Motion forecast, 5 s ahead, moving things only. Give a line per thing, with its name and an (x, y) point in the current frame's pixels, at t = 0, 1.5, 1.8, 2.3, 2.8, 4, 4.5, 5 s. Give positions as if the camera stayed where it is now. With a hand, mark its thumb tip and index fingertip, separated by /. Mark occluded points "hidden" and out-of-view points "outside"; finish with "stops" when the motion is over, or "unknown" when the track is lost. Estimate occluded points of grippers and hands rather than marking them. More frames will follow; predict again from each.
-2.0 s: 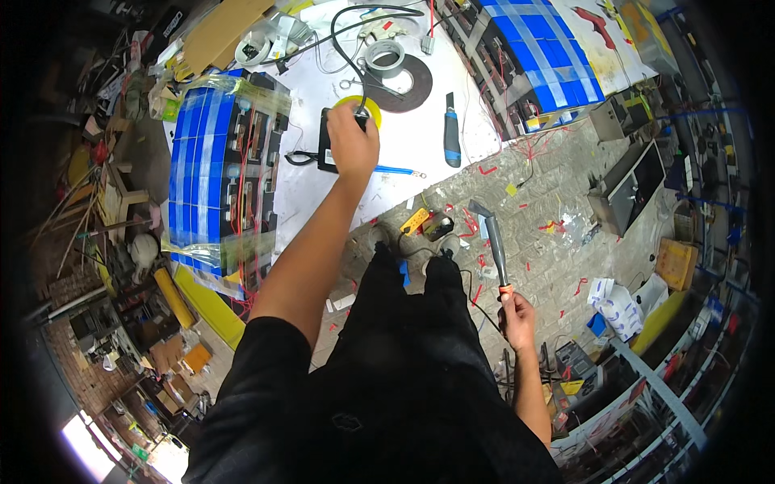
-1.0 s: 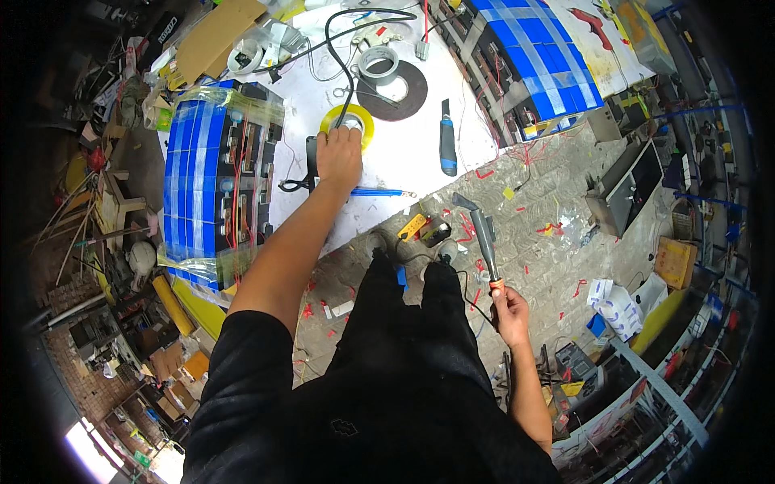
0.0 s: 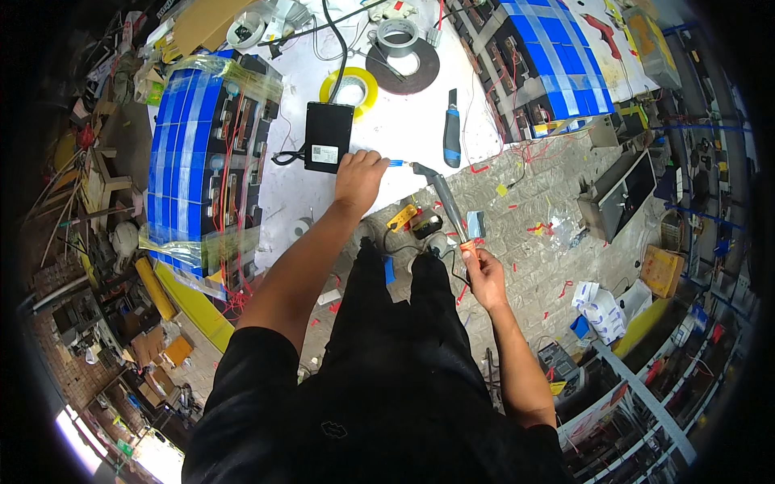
spool of solder wire: (303, 227) (306, 232) (304, 234) (403, 267) (410, 275) (343, 230) (353, 192) (368, 182)
left hand: (378, 170)/(387, 162) (320, 238)/(295, 225) (324, 239)/(309, 232) (411, 290)/(425, 271) (417, 296)/(426, 285) (363, 233)/(361, 233) (376, 194)/(366, 189) (389, 186)/(376, 180)
right hand: (466, 253)/(464, 262) (472, 239)/(474, 250) (477, 243)/(474, 255) (440, 263)/(445, 273) (439, 277)/(444, 286) (468, 249)/(467, 270) (462, 246)/(464, 266) (462, 245)/(468, 265)

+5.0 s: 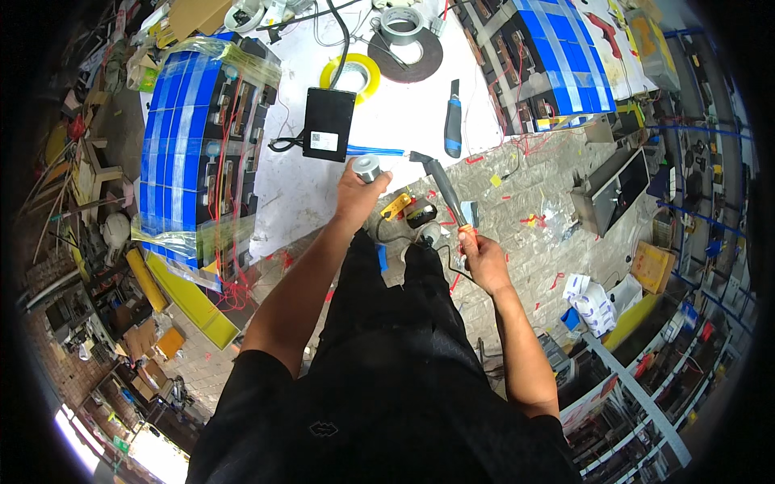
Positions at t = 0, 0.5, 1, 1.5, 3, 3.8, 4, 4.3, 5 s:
spool of solder wire: (367, 169) (369, 170) (371, 174) (373, 173) (384, 167) (387, 162) (387, 163) (389, 161) (369, 171)
left hand: (389, 174)/(375, 168) (390, 176)/(379, 167) (390, 177)/(378, 167) (394, 176)/(381, 166) (404, 174)/(384, 158) (404, 170)/(385, 155) (403, 171)/(386, 156) (405, 170)/(387, 154) (386, 179)/(373, 164)

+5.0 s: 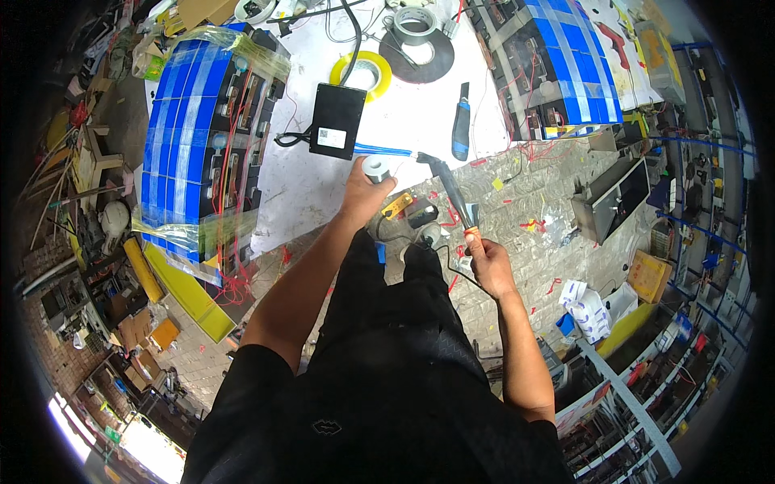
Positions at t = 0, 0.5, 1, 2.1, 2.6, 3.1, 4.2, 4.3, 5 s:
spool of solder wire: (375, 169) (381, 166) (390, 197) (377, 242) (348, 191) (368, 165) stops
left hand: (392, 179)/(379, 163) (394, 176)/(380, 161) (406, 211)/(406, 207) (398, 253)/(395, 239) (369, 198)/(360, 194) (388, 171)/(375, 163) stops
right hand: (469, 236)/(468, 257) (469, 237)/(468, 259) (459, 249)/(466, 263) (442, 234)/(441, 251) (455, 245)/(451, 269) (456, 239)/(461, 254) (456, 243)/(457, 263) (456, 244)/(457, 263) (452, 241)/(461, 255)

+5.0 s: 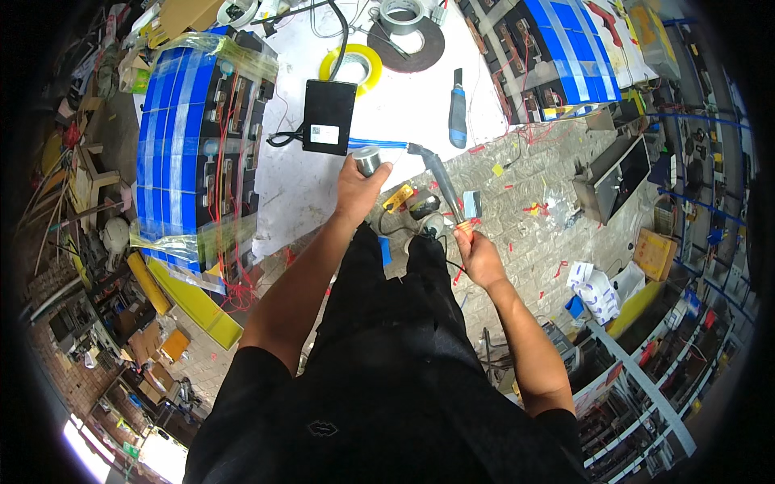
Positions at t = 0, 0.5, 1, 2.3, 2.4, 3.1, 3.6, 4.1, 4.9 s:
spool of solder wire: (367, 161) (368, 159) (368, 161) (372, 160) (372, 160) (355, 170) (317, 231) (311, 240) (314, 240)
left hand: (388, 165)/(376, 160) (389, 163)/(377, 157) (390, 165)/(377, 159) (392, 163)/(378, 158) (392, 163)/(379, 158) (376, 171)/(363, 166) (338, 234)/(330, 229) (330, 240)/(323, 244) (332, 240)/(326, 247)

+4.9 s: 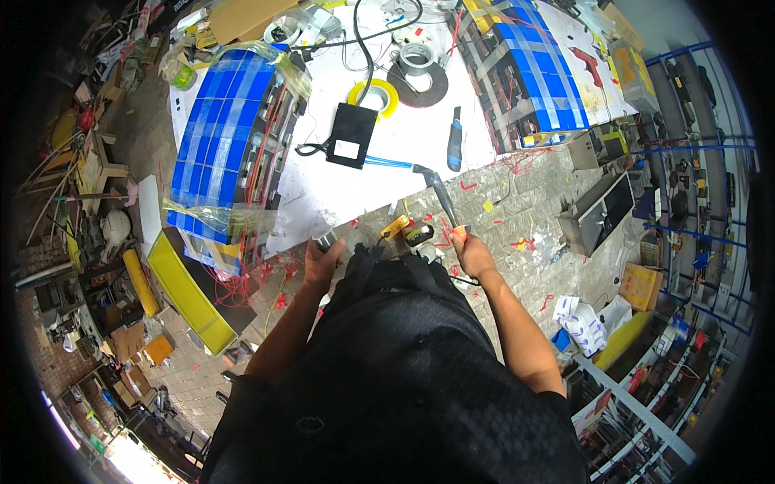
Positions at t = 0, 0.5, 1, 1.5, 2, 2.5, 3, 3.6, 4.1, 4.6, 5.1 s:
spool of solder wire: (326, 240) (330, 239) (332, 233) (329, 237) (334, 231) (373, 182) stops
left hand: (342, 241)/(335, 247) (345, 243)/(340, 247) (346, 237)/(343, 240) (343, 234)/(341, 236) (351, 229)/(335, 227) (391, 184)/(367, 182) stops

